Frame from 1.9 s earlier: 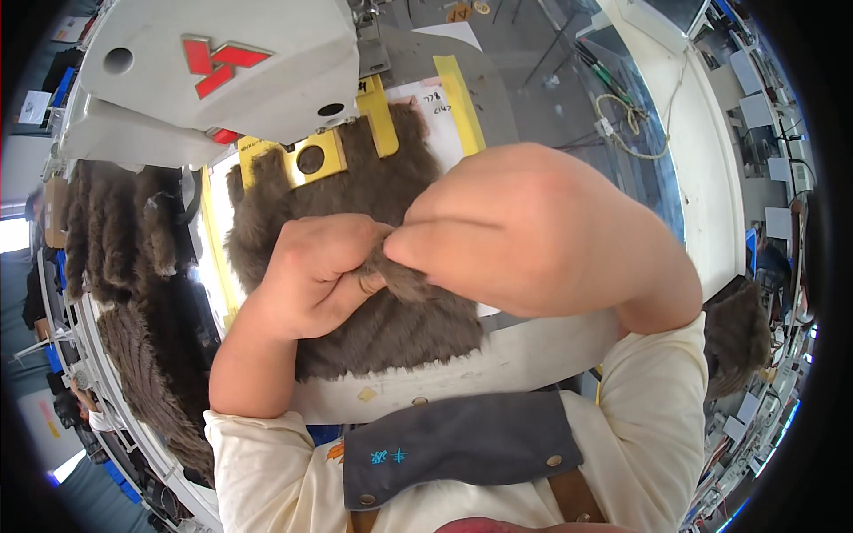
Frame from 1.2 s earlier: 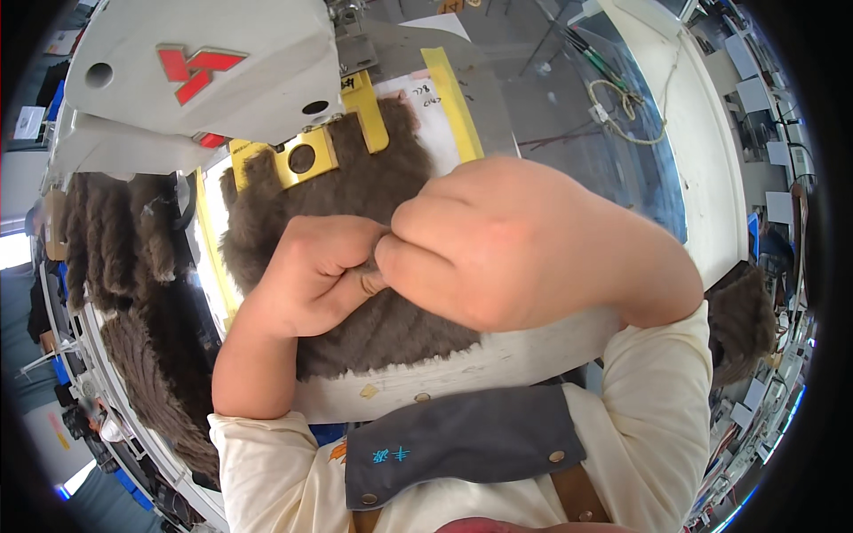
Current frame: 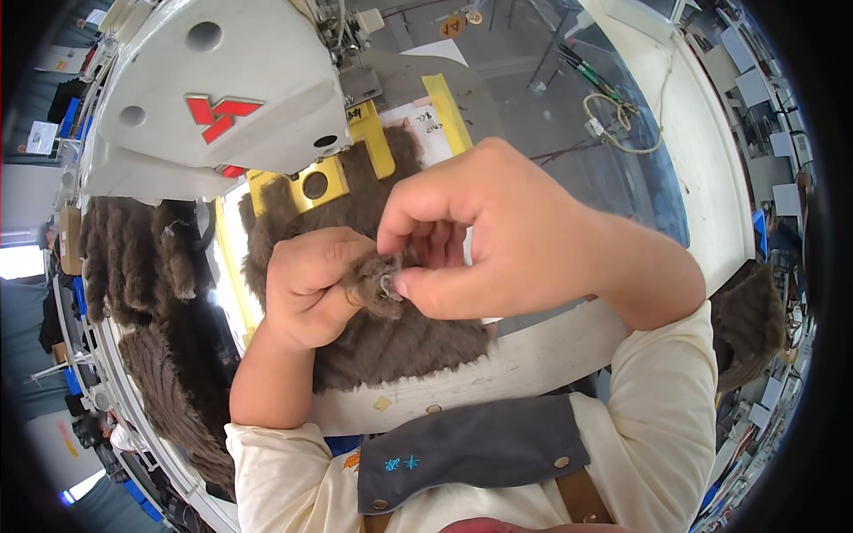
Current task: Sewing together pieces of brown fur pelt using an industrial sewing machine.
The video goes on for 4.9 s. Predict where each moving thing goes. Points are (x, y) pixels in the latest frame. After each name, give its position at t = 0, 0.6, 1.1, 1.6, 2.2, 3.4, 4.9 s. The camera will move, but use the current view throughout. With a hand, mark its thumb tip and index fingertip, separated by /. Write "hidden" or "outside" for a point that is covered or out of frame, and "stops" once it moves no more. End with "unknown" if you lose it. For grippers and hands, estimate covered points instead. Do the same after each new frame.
brown fur panel: (386, 330) (386, 330) (386, 330) (386, 330) (380, 288) (371, 274) (371, 272)
brown fur handle strip: (371, 282) (362, 247) (372, 244) (394, 237) (403, 228) (394, 230) (394, 226)
left hand: (388, 290)/(380, 256) (381, 276)/(353, 255) (388, 270)/(357, 269) (402, 250)/(395, 234) (363, 241)/(378, 192) (354, 210)/(361, 192) (355, 213)/(356, 192)
right hand: (412, 281)/(412, 263) (408, 223)/(379, 193) (382, 274)/(388, 231) (394, 211)/(405, 192) (380, 169)/(392, 144) (372, 142)/(374, 119) (412, 162)/(392, 169)

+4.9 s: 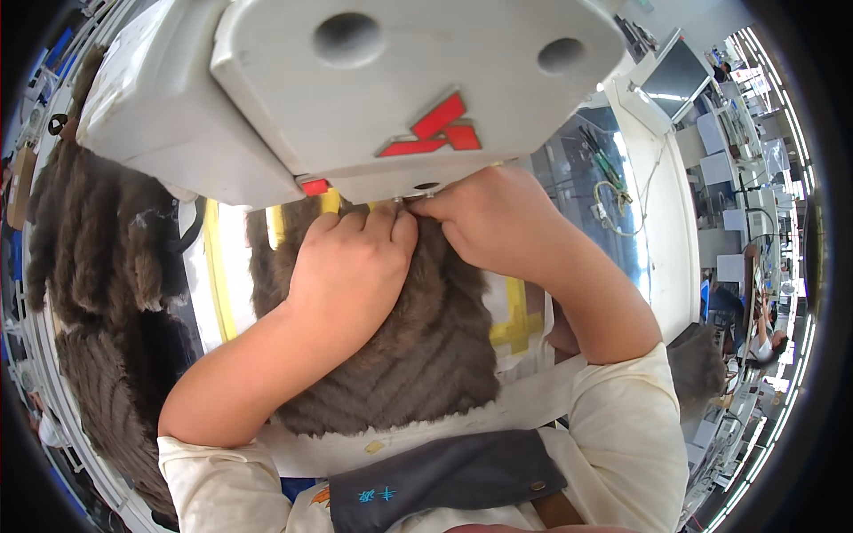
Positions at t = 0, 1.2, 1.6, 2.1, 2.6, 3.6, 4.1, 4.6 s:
brown fur panel: (407, 320) (400, 352) (406, 360) (408, 328) (399, 323) (399, 315) (405, 327) (404, 327)
brown fur handle strip: (422, 273) (452, 240) (459, 238) (458, 225) (438, 235) (383, 295) (386, 310) (402, 302)
left hand: (381, 251)/(388, 230) (403, 293)/(424, 252) (403, 289)/(417, 245) (394, 266)/(407, 216) (375, 261)/(390, 214) (345, 256)/(376, 218) (342, 297)/(386, 244) (359, 299)/(396, 247)
right hand: (453, 212)/(427, 214) (469, 196)/(432, 191) (472, 178)/(438, 172) (465, 158)/(454, 150) (447, 169)/(432, 148) (432, 229)/(413, 228) (434, 251)/(423, 248) (446, 249)/(429, 246)

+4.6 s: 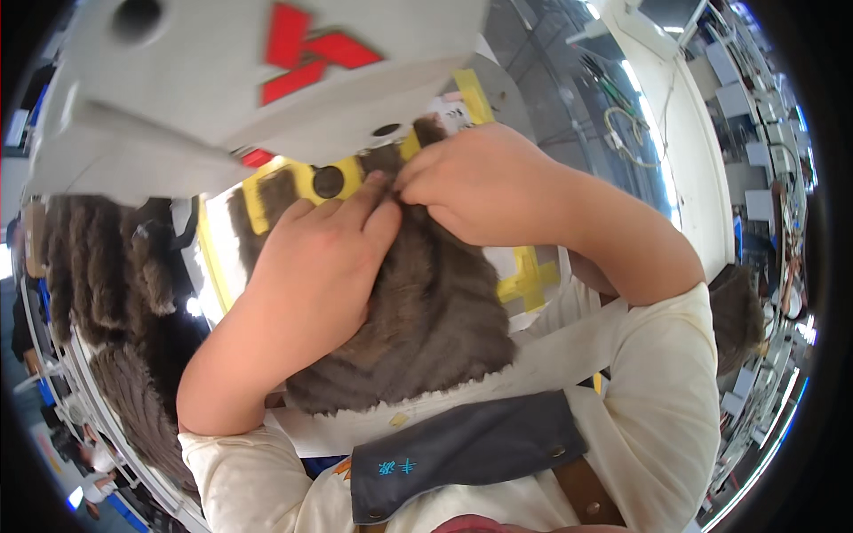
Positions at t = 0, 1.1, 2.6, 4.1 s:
brown fur panel: (407, 293) (476, 266) (716, 323) hidden
brown fur handle strip: (404, 266) (501, 230) (695, 313) hidden
left hand: (356, 269)/(385, 208) (449, 306)/(444, 301) (445, 317)/(464, 274) (141, 378)/(131, 373)
right hand: (444, 202)/(426, 202) (552, 202)/(550, 158) (750, 309)/(755, 311) (612, 224)/(607, 201)

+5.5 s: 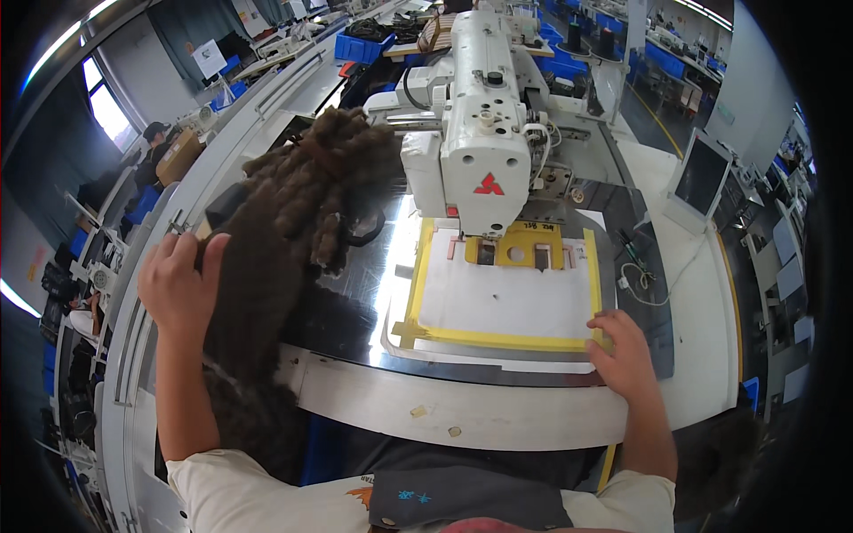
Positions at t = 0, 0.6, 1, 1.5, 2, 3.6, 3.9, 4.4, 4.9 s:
brown fur panel with black straps: (253, 293) (520, 337) (514, 409) (490, 394) (488, 395) (509, 366) (510, 366) (506, 353) (514, 369)
left hand: (222, 237)/(192, 261) (492, 317)/(439, 265) (429, 401)/(400, 362) (469, 327)/(490, 287) (445, 279)/(441, 261) (455, 318)/(466, 283) (445, 329)/(457, 289) (458, 298)/(468, 269) (457, 317)/(479, 274)
right hand: (593, 345)/(596, 327) (565, 346)/(574, 311) (602, 399)/(600, 367) (541, 317)/(536, 302) (576, 282)/(589, 292) (569, 318)/(575, 298) (557, 311)/(559, 289) (561, 299)/(572, 279) (565, 238)/(572, 241)

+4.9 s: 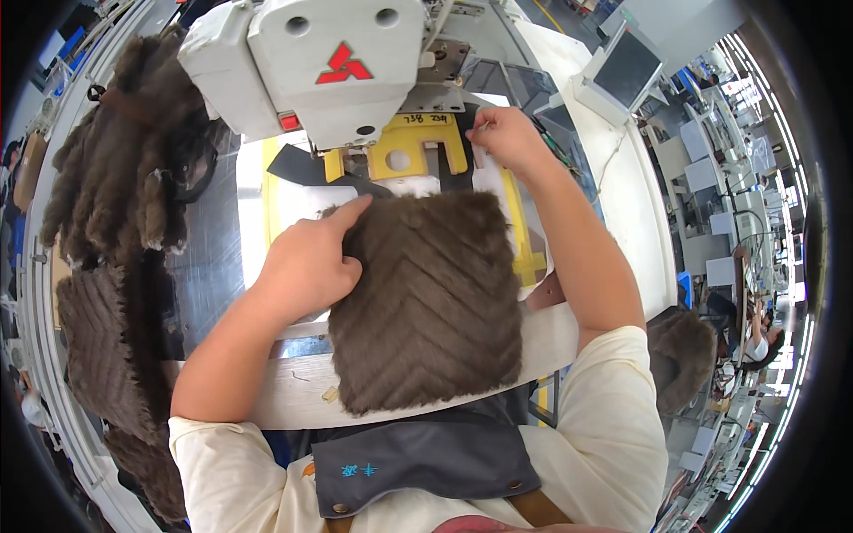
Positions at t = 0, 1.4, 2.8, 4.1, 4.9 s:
left hand: (340, 263)/(356, 196) (302, 179)/(301, 159) (395, 259)/(375, 194) (397, 256)/(385, 195) unknown
right hand: (464, 133)/(474, 136) (487, 245)/(492, 219) (482, 246)/(486, 223) (469, 239)/(473, 197) (461, 184)/(474, 193)

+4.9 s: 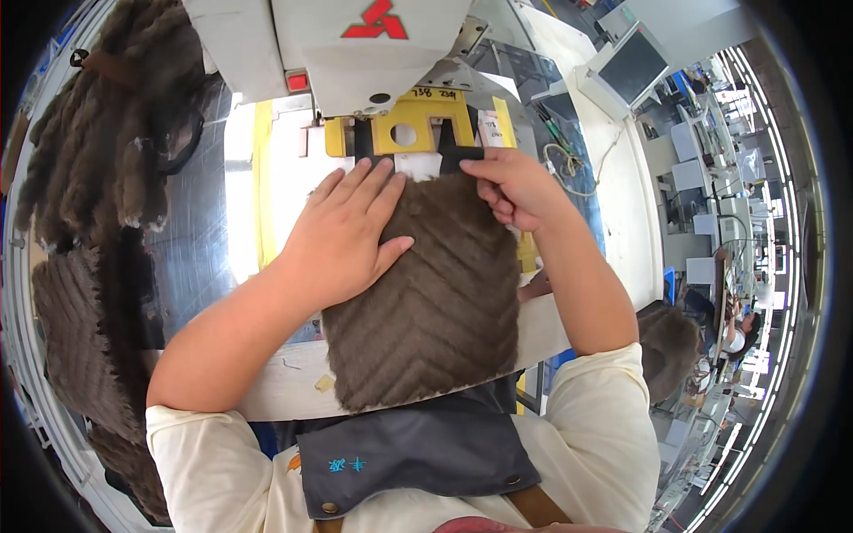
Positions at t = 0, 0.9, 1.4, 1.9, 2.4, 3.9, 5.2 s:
brown fur panel with black straps: (422, 293) (421, 292) (420, 292) (422, 289) (419, 287) (413, 235) (403, 238)
right hand: (464, 165)/(478, 175) (459, 193)/(476, 148) (446, 213)/(467, 160) (434, 230)/(447, 166) (494, 236)/(498, 213) (467, 173)/(469, 151) (482, 162)/(476, 141)

